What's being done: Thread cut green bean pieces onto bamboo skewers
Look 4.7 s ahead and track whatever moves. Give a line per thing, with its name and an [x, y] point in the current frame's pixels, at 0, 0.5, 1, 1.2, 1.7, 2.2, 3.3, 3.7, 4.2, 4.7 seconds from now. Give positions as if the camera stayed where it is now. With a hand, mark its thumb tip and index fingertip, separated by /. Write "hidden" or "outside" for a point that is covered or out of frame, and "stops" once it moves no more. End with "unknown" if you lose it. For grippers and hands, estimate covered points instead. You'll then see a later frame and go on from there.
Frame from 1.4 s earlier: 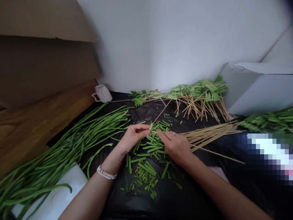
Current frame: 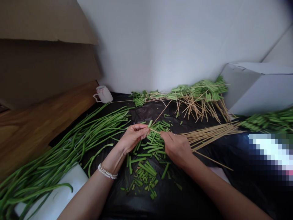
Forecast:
bamboo skewer: [191, 150] [193, 149] [190, 148] [190, 148] [192, 141] [192, 140] [192, 143] [192, 143] stops
cut green bean piece: [150, 125] [155, 129] [155, 129] [154, 128] [164, 124] [163, 125] [161, 127] [160, 127] [160, 128] [159, 130]
left hand: [150, 130]/[149, 128] [154, 135]/[153, 133] [155, 135]/[154, 133] [154, 134]/[153, 132] [159, 142]/[156, 138] [156, 152]/[155, 151] [146, 126]/[146, 121] [146, 126]/[146, 121] [144, 124]/[145, 122] [146, 126]/[146, 124]
right hand: [166, 138]/[161, 135] [163, 138]/[159, 135] [162, 138]/[158, 134] [164, 138]/[159, 134] [170, 131]/[166, 128] [170, 131]/[166, 127] [168, 133]/[163, 129] [168, 133]/[163, 128] [168, 134]/[162, 130] [167, 135]/[162, 131]

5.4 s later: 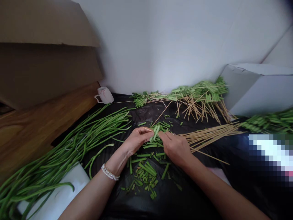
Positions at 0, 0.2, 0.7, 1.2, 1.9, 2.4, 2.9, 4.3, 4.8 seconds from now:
cut green bean piece: hidden hidden hidden hidden [142, 125] [143, 125] [145, 125] [154, 132] [155, 130]
left hand: [155, 135]/[155, 134] [151, 130]/[151, 130] [138, 134]/[133, 136] [142, 136]/[139, 139] [144, 125]/[146, 124] [144, 127]/[146, 124] [145, 127]/[146, 126] [147, 131]/[148, 130] [146, 127]/[148, 128]
right hand: [164, 138]/[159, 136] [166, 136]/[161, 132] [167, 135]/[162, 130] [166, 135]/[162, 131] [166, 136]/[162, 132] [166, 136]/[162, 132] [167, 136]/[162, 133] [166, 138]/[161, 138] [166, 136]/[162, 135]

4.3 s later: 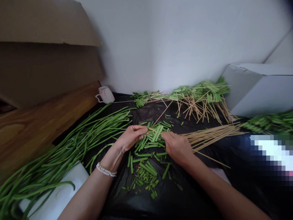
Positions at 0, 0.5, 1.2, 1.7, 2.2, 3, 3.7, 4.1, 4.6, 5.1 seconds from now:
cut green bean piece: hidden hidden hidden [142, 126] [144, 126] [145, 125] [148, 126] [150, 127] [155, 128] [156, 127]
left hand: [148, 130]/[149, 129] [147, 126]/[149, 127] [144, 142]/[141, 141] [144, 126]/[144, 126] [145, 128]/[145, 124] [146, 128]/[146, 125] [148, 129]/[147, 129] [150, 131]/[149, 131] [154, 134]/[153, 134] [153, 149]/[152, 148]

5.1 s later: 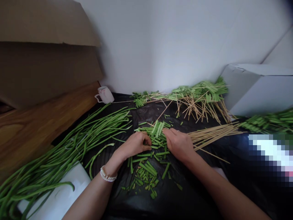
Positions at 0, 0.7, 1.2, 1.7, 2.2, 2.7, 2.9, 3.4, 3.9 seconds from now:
cut green bean piece: hidden [143, 123] [144, 124] [146, 126] [146, 125] [147, 126] [149, 127] [150, 128] [156, 123]
left hand: [152, 149]/[151, 147] [144, 125]/[145, 123] [145, 126]/[147, 123] [146, 127]/[149, 126] [146, 127]/[147, 127] [148, 128]/[149, 129] [149, 131]/[150, 131] [152, 132]/[152, 132] [152, 155]/[149, 154]

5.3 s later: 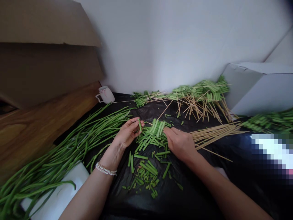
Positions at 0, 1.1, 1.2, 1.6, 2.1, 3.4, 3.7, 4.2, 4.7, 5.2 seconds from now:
bamboo skewer: [190, 142] [191, 144] [191, 144] [190, 144] [189, 147] [188, 149] [186, 148] [188, 149] [187, 149] [178, 134]
cut green bean piece: [162, 128] [160, 131] [160, 131] [160, 131] [159, 133] [159, 134] [159, 132] [159, 133] [158, 133] [146, 120]
cut green bean piece: [160, 127] [158, 130] [158, 130] [158, 130] [157, 132] [157, 134] [157, 131] [157, 133] [157, 133] [145, 120]
cut green bean piece: [158, 126] [156, 130] [156, 130] [156, 130] [156, 131] [155, 132] [155, 131] [155, 132] [155, 132] [143, 118]
cut green bean piece: [156, 126] [154, 129] [154, 129] [154, 129] [154, 131] [153, 132] [153, 130] [154, 131] [153, 131] [141, 118]
cut green bean piece: [153, 125] [152, 129] [152, 128] [152, 128] [151, 130] [151, 131] [151, 128] [151, 130] [151, 130] [140, 117]
cut green bean piece: [140, 125] [145, 125] [145, 125] [145, 125] [146, 126] [148, 127] [147, 125] [149, 126] [149, 127] [137, 117]
left hand: [141, 122]/[139, 119] [146, 128]/[146, 122] [146, 127]/[146, 123] [146, 128]/[145, 124] [147, 130]/[146, 126] [149, 131]/[148, 125] [148, 128]/[146, 127] [149, 130]/[147, 128] [150, 130]/[147, 130] [142, 123]/[140, 121]
right hand: [168, 133]/[164, 132] [166, 136]/[162, 136] [165, 136]/[163, 136] [166, 136]/[162, 135] [165, 138]/[162, 139] [164, 137]/[161, 140] [163, 136]/[160, 139] [164, 137]/[161, 140] [163, 137]/[160, 140] [169, 132]/[164, 129]

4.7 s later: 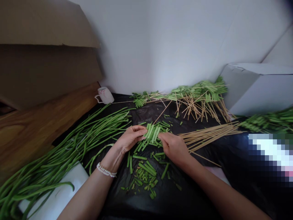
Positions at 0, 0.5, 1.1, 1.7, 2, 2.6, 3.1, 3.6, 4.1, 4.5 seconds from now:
bamboo skewer: [185, 149] [177, 134] [154, 117] [183, 107] [183, 99] [183, 105] hidden hidden hidden hidden
cut green bean piece: [157, 134] [145, 121] [128, 111] [183, 95] [183, 79] hidden hidden hidden hidden hidden
cut green bean piece: [155, 133] [143, 120] [126, 111] [183, 93] [183, 77] hidden hidden hidden hidden hidden
cut green bean piece: [153, 133] [141, 119] [124, 111] [183, 92] [184, 75] hidden hidden hidden hidden hidden
cut green bean piece: [152, 132] [140, 118] [122, 110] [183, 90] [184, 74] hidden hidden hidden hidden hidden
cut green bean piece: [150, 131] [138, 117] [120, 109] [183, 89] [184, 73] hidden hidden hidden hidden hidden
cut green bean piece: [148, 128] [136, 117] [118, 109] [183, 88] [184, 71] hidden hidden hidden hidden hidden
left hand: [148, 131]/[146, 130] [141, 124]/[139, 122] [119, 113]/[120, 115] [127, 117]/[129, 115] [129, 117]/[130, 116] [132, 119]/[134, 117] [133, 119]/[135, 118] [134, 119]/[136, 119] [149, 136]/[145, 137] [147, 143]/[146, 142]
right hand: [162, 138]/[158, 140] [168, 133]/[163, 130] [181, 125]/[176, 124] [182, 116]/[179, 120] [180, 117]/[178, 118] [179, 126]/[176, 127] [187, 132]/[185, 135] [182, 128]/[180, 129] [168, 132]/[164, 133] [167, 134]/[162, 132]

